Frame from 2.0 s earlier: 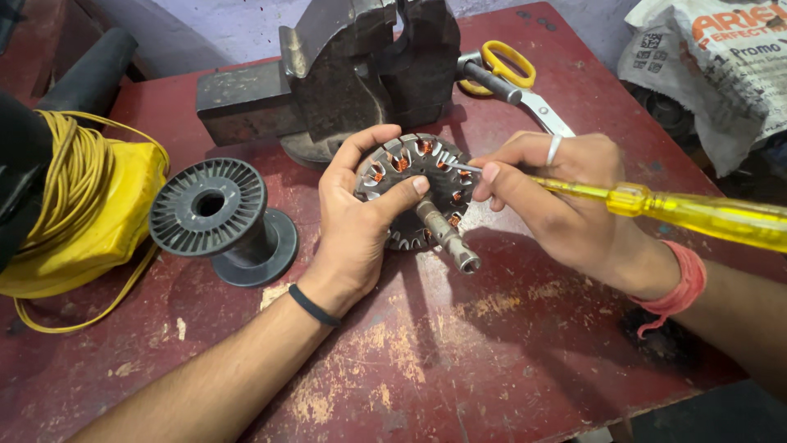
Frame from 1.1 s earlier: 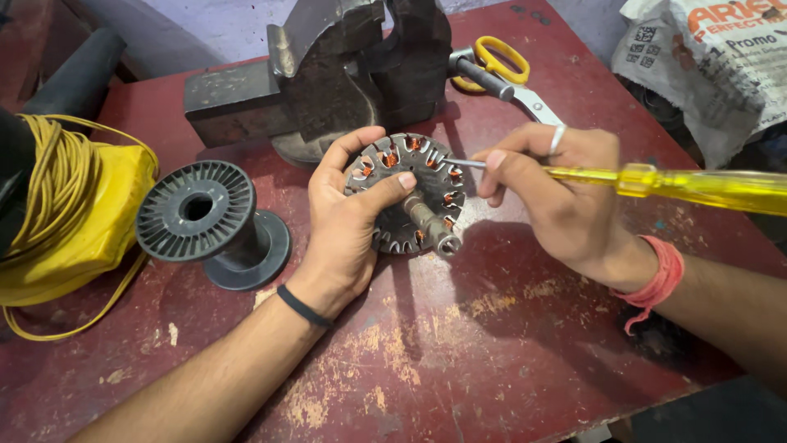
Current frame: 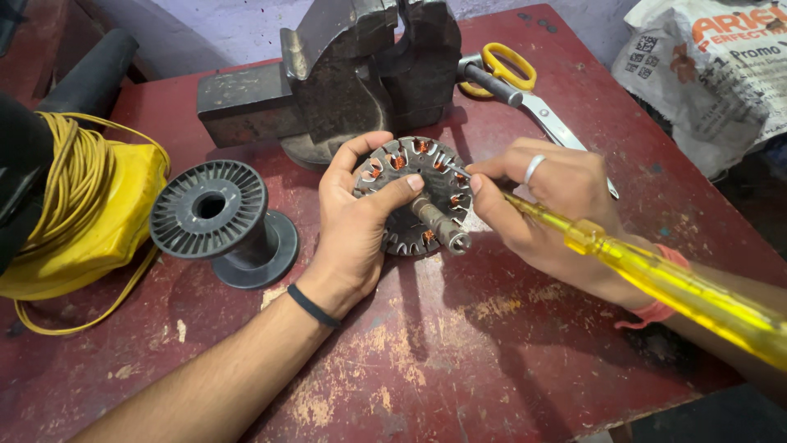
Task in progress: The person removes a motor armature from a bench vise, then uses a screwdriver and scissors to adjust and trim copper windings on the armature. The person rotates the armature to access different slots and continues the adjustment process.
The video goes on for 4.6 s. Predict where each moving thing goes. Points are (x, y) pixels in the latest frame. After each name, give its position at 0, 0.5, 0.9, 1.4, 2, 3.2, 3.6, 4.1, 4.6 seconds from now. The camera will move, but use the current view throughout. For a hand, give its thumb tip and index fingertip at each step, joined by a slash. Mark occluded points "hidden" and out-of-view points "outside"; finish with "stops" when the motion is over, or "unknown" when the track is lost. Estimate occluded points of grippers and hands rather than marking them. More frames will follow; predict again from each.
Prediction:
yellow-handled screwdriver: (588, 239) (625, 206) (619, 201) (612, 199) (648, 153) (622, 197) (601, 243) (631, 215) (659, 211)
right hand: (473, 180)/(473, 177) (495, 163)/(489, 169) (491, 163)/(479, 170) (486, 165)/(476, 171) (521, 145)/(507, 168) (485, 169)/(495, 187) (479, 185)/(484, 194) (493, 168)/(497, 185) (503, 166)/(511, 188)

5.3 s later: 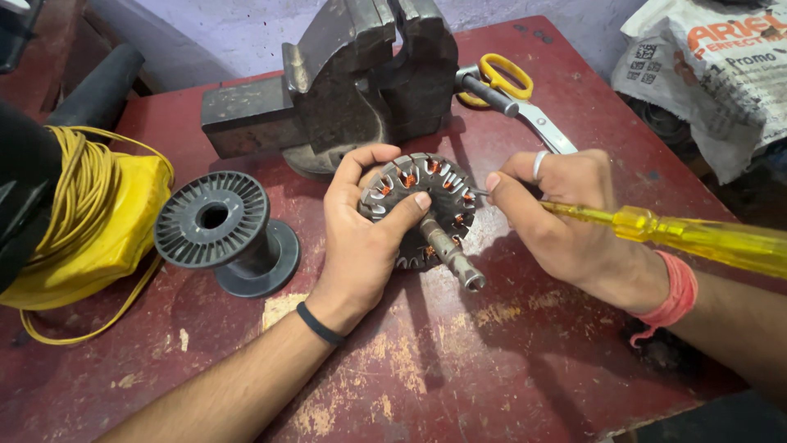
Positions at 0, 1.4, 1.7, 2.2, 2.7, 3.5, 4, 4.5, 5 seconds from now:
yellow-handled screwdriver: (633, 224) (607, 164) (603, 176) (616, 186) (624, 208) (579, 188) (597, 201) (587, 241) (581, 255)
left hand: (425, 197)/(398, 153) (410, 187)/(383, 154) stops
right hand: (494, 177)/(498, 195) (480, 185)/(485, 215) (474, 187)/(479, 220) (484, 185)/(487, 214) (484, 231)/(493, 234) (463, 233)/(475, 242) (470, 238)/(474, 232) (466, 271)/(463, 257) (458, 265)/(456, 249)

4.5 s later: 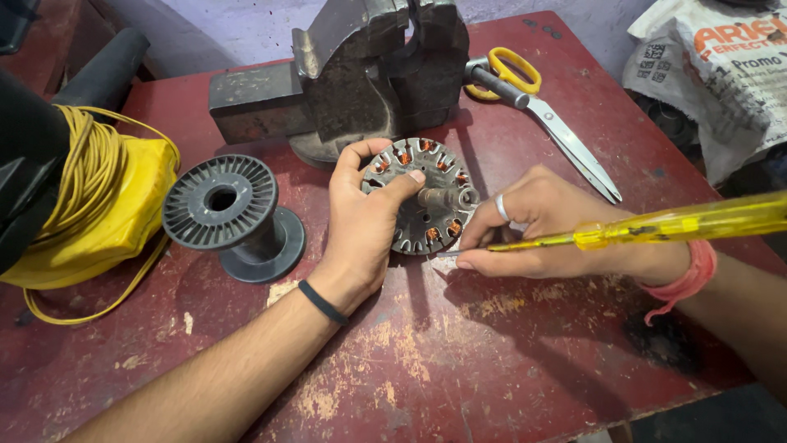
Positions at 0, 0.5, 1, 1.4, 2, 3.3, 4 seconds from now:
yellow-handled screwdriver: (592, 236) (584, 251) (579, 260) (571, 276) (594, 299) (508, 146) (502, 198)
left hand: (418, 176)/(391, 144) (418, 175)/(393, 144) (411, 168)/(391, 145) (416, 167)/(394, 143) (423, 173)/(398, 143) (405, 183)/(370, 152) (415, 198)/(426, 172)
right hand: (470, 264)/(467, 250) (463, 258)/(461, 241) (457, 246)/(470, 242) (460, 252)/(475, 248) (460, 253)/(468, 250) (489, 167)/(496, 144) (491, 205)/(501, 186)

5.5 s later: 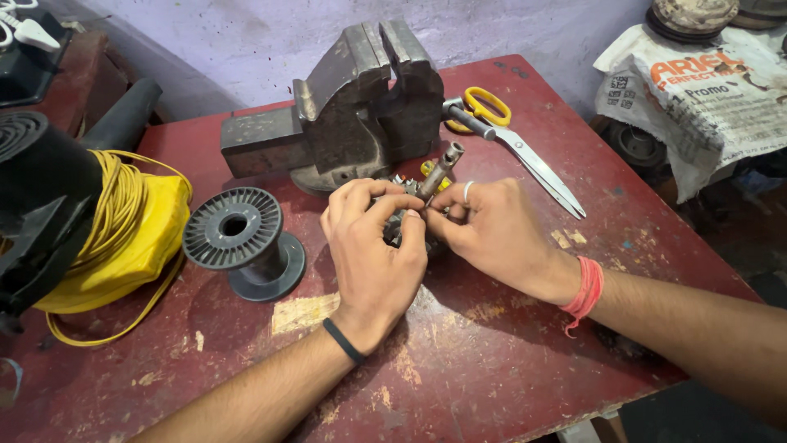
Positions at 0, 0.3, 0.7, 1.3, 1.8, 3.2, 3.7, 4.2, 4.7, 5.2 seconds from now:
left hand: (413, 213)/(416, 210) (419, 213)/(420, 208) (426, 219)/(427, 213) (429, 228)/(431, 213) (433, 216)/(424, 211) (424, 221)/(424, 212) (423, 221)/(426, 213) (434, 211)/(420, 205) (427, 221)/(424, 201) (438, 220)/(425, 201)
right hand: (430, 213)/(433, 205) (438, 218)/(440, 216) (443, 224)/(445, 225) (446, 218)/(442, 206) (447, 206)/(444, 206) (446, 225)/(437, 220) (439, 216)/(435, 197) (438, 207)/(437, 197) (436, 200)/(433, 195) (445, 215)/(443, 208)

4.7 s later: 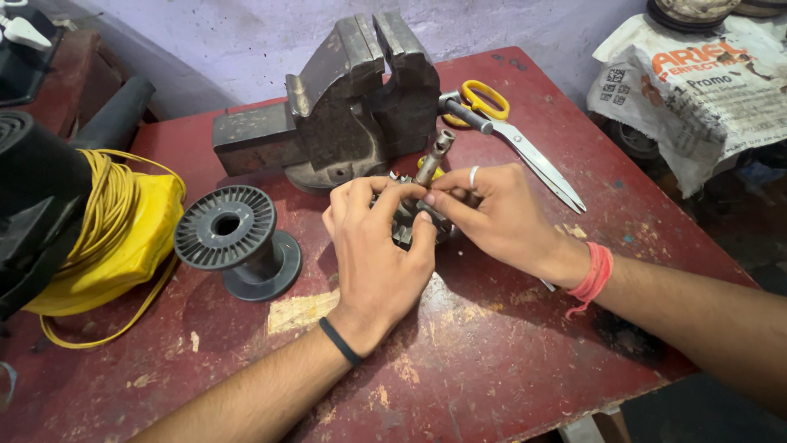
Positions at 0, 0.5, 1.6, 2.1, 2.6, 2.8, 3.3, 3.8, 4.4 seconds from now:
left hand: (425, 217)/(421, 196) (436, 216)/(422, 197) (426, 213)/(418, 185) (428, 206)/(421, 199) (431, 211)/(431, 183) (434, 208)/(429, 196) (419, 210)/(416, 206) (423, 220)/(425, 214) (423, 220)/(424, 209)
right hand: (433, 196)/(430, 190) (442, 210)/(440, 203) (441, 200)/(437, 190) (448, 197)/(440, 191) (436, 210)/(431, 208) (440, 216)/(436, 209) (439, 222)/(437, 216) (445, 228)/(434, 217) (437, 212)/(431, 204)

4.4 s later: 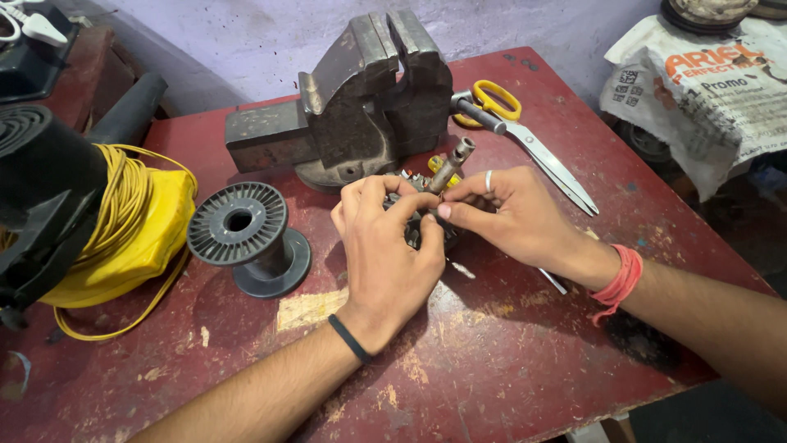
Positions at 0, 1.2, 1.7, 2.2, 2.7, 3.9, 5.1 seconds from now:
yellow-handled screwdriver: (453, 181) (453, 181) (453, 181) (453, 181) (453, 181) (494, 221) (554, 126)
left hand: (432, 219)/(433, 208) (446, 222)/(436, 171) (460, 220)/(440, 184) (468, 237)/(470, 205) (459, 232)/(453, 203) (460, 225)/(452, 226) (462, 233)/(464, 223)
right hand: (445, 211)/(439, 203) (462, 185)/(473, 180) (473, 142)/(483, 151) (536, 191)/(537, 194) (506, 197)/(488, 176) (482, 223)/(497, 208) (548, 137)/(551, 132)

